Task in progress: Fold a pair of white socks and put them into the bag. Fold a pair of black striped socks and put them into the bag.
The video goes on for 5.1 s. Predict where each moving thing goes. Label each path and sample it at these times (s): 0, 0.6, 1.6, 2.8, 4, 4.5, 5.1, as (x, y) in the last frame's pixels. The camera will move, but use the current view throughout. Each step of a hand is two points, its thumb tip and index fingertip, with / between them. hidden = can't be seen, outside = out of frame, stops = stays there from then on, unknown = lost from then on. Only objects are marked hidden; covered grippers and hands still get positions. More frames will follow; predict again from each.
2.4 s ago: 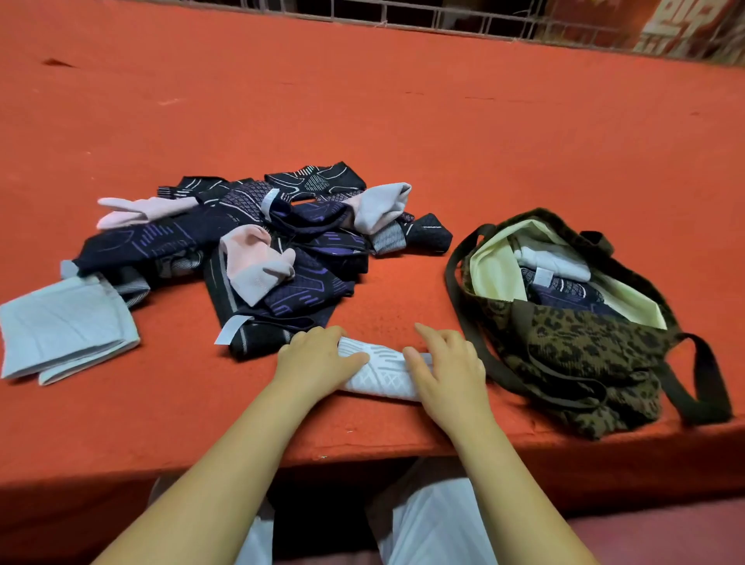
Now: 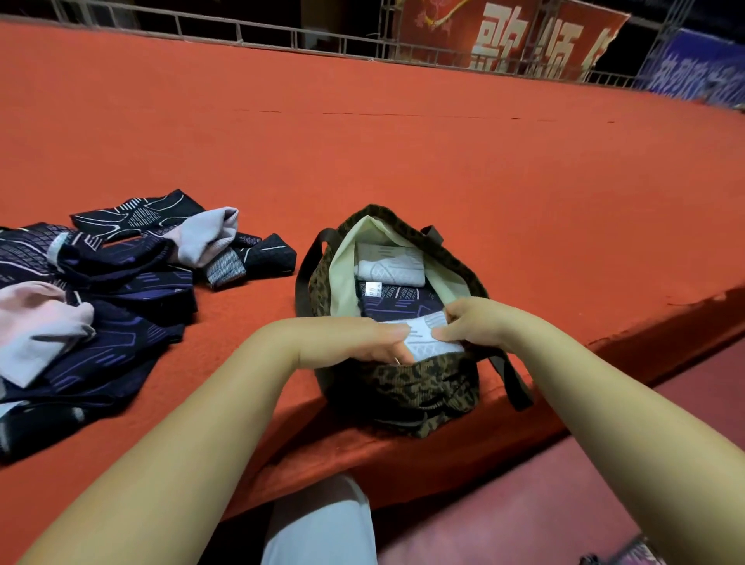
black socks with gray stripes: (33, 431) (33, 431) (33, 431) outside (23, 161) (149, 351) (114, 389)
left hand: (412, 363)/(404, 384) (413, 322)/(425, 319) (206, 357)/(219, 368) outside (53, 250)/(40, 237) unknown
right hand: (432, 333)/(458, 328) (451, 369)/(448, 351) (244, 326)/(268, 351) (48, 348)/(60, 355) (19, 21)/(9, 8) (210, 253)/(203, 251) (139, 400)/(118, 381)

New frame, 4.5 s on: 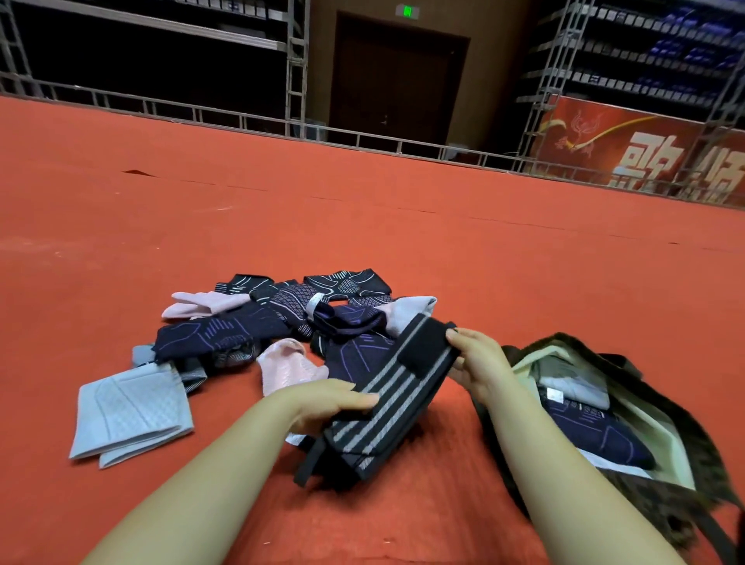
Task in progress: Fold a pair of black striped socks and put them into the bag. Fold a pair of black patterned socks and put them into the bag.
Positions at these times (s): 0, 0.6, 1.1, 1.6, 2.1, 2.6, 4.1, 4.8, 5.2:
black socks with gray stripes: (388, 402) (372, 426) (394, 468) (488, 433) (614, 442) (597, 469) (612, 462) stops
black socks with purple pattern: (352, 420) (352, 420) (352, 420) (352, 420) (352, 420) (352, 420) (368, 424) (424, 320) (416, 496)
right hand: (442, 337)/(441, 334) (387, 440)/(373, 419) (406, 418)/(407, 410) (508, 410)/(526, 415) (630, 420)/(649, 445) (615, 454)/(637, 468) (385, 427)/(386, 398) (453, 290)/(444, 290) (423, 456)/(425, 458)

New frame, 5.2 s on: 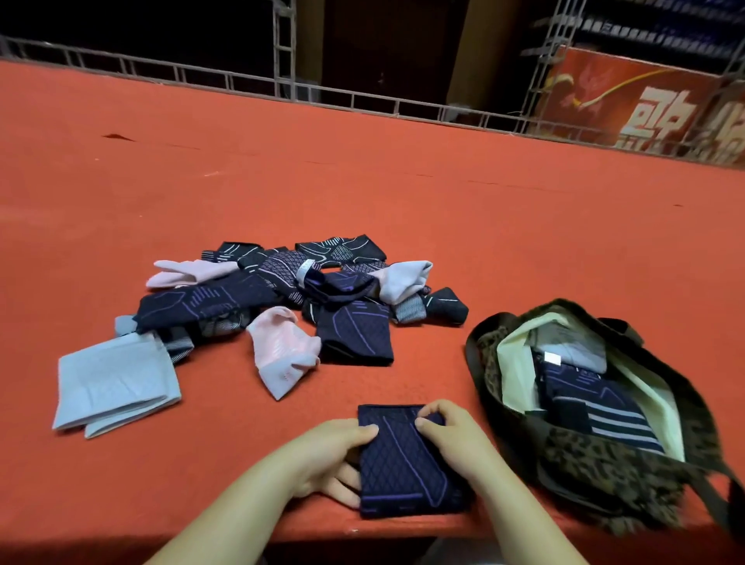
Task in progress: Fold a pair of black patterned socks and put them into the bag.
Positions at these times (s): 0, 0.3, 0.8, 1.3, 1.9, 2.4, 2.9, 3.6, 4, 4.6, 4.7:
black socks with purple pattern: (409, 460) (407, 456) (406, 458) (386, 336) (376, 447) (369, 447) (450, 429) (598, 367) (584, 371) (596, 376) (596, 376)
left hand: (378, 428)/(392, 436) (374, 422)/(364, 427) (384, 424)/(362, 409) (392, 318)/(372, 307) (353, 436)/(347, 429) (359, 424)/(335, 424) (428, 387)/(420, 390) (563, 348)/(557, 355) (553, 341)/(528, 349) (487, 346)/(480, 358) (441, 358)/(434, 368)
right hand: (416, 421)/(418, 423) (412, 409)/(416, 408) (410, 411)/(417, 400) (416, 340)/(408, 311) (395, 432)/(396, 420) (387, 414)/(392, 429) (459, 414)/(463, 415) (617, 355)/(615, 356) (605, 361)/(610, 373) (578, 334)/(578, 332) (498, 342)/(498, 344)

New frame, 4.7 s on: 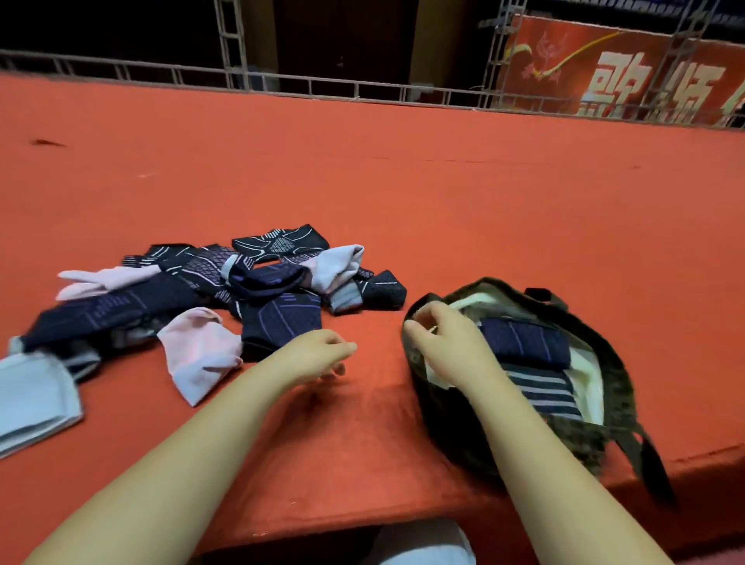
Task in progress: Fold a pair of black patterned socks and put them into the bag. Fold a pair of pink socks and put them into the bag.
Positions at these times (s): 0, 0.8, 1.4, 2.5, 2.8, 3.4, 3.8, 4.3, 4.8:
pink socks: (200, 352) (198, 352) (230, 422) (242, 458) (248, 468) (260, 461) (191, 426) (210, 427) (273, 397)
left hand: (356, 345)/(350, 356) (211, 376)/(202, 382) (203, 415)/(201, 415) (193, 386)/(187, 397) (197, 397)/(195, 393) (190, 384)/(189, 418) (188, 332)/(159, 361) (185, 383)/(209, 342) (222, 436)/(233, 413)
right hand: (407, 322)/(411, 323) (253, 384)/(259, 399) (246, 399)/(249, 415) (217, 373)/(215, 402) (216, 423)/(234, 416) (265, 398)/(256, 407) (237, 364)/(238, 348) (228, 347)/(228, 371) (302, 335)/(300, 344)

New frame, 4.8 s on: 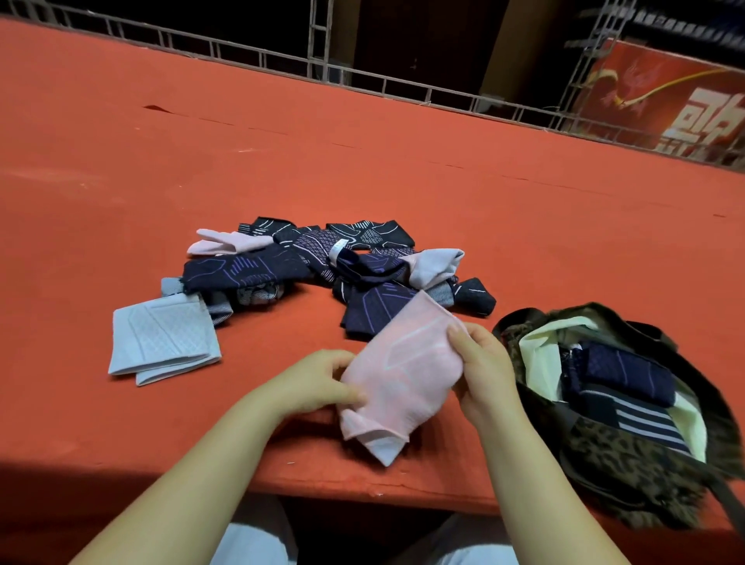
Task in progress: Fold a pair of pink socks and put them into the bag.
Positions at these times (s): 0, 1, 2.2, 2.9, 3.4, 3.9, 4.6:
pink socks: (402, 375) (382, 437) (354, 471) (364, 391) (367, 404) (359, 408) (358, 402)
left hand: (362, 400)/(367, 382) (327, 370)/(321, 373) (307, 348)/(319, 325) (359, 319)/(366, 307) (352, 378)/(371, 377) (343, 411)/(339, 364) (340, 404)/(353, 405)
right hand: (442, 325)/(441, 333) (391, 388)/(399, 407) (376, 423)/(381, 423) (395, 311)/(403, 289) (393, 373)/(403, 379) (367, 371)/(375, 372) (379, 435)/(373, 416)

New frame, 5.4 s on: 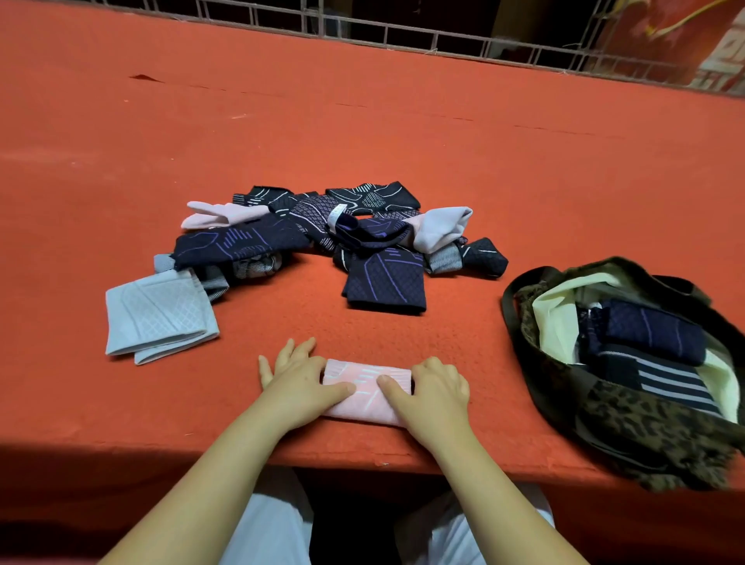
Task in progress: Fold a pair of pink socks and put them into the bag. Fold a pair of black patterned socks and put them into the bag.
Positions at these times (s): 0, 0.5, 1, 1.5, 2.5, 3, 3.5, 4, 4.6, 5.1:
pink socks: (367, 391) (536, 373) (674, 355) (638, 365) (664, 359) stops
black socks with purple pattern: (385, 280) (385, 280) (385, 280) (385, 280) (388, 281) (394, 266) (389, 246) (375, 406) (367, 405) (378, 358)
left hand: (353, 380)/(335, 364) (517, 341)/(515, 319) (650, 326)/(644, 312) (623, 349)/(608, 324) (368, 285)/(365, 278) (379, 215)/(389, 205) (357, 188)/(359, 209) (341, 368)/(334, 377) (350, 363)/(340, 364) (345, 371)/(342, 354)
right hand: (382, 378)/(407, 391) (551, 353)/(579, 339) (689, 338)/(722, 333) (664, 348)/(667, 325) (412, 330)/(426, 301) (425, 246)/(433, 242) (431, 218)/(415, 225) (393, 368)/(403, 378) (389, 376)/(390, 371) (399, 376)/(402, 364)

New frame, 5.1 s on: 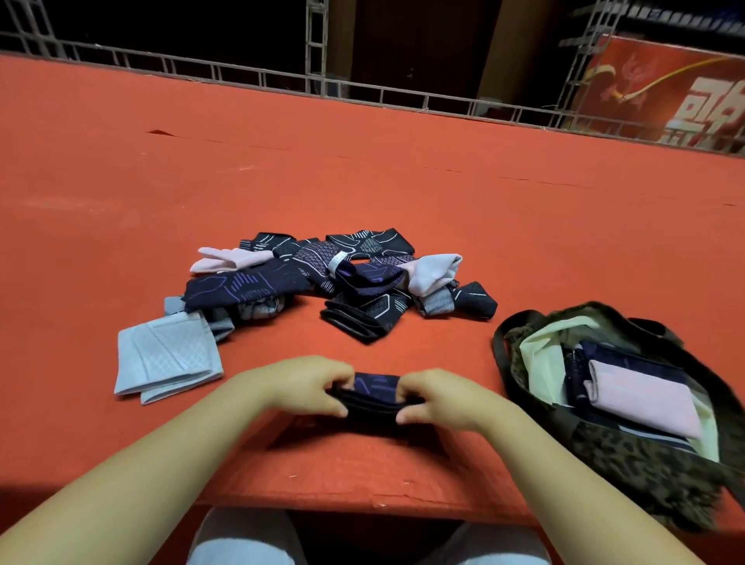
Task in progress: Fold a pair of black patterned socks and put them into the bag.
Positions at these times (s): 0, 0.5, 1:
black socks with purple pattern: (375, 397) (370, 433) (374, 428)
left hand: (344, 410)/(341, 393) (350, 420)/(336, 427) (354, 399)/(347, 405)
right hand: (396, 416)/(398, 403) (387, 412)/(395, 413) (405, 404)/(407, 414)

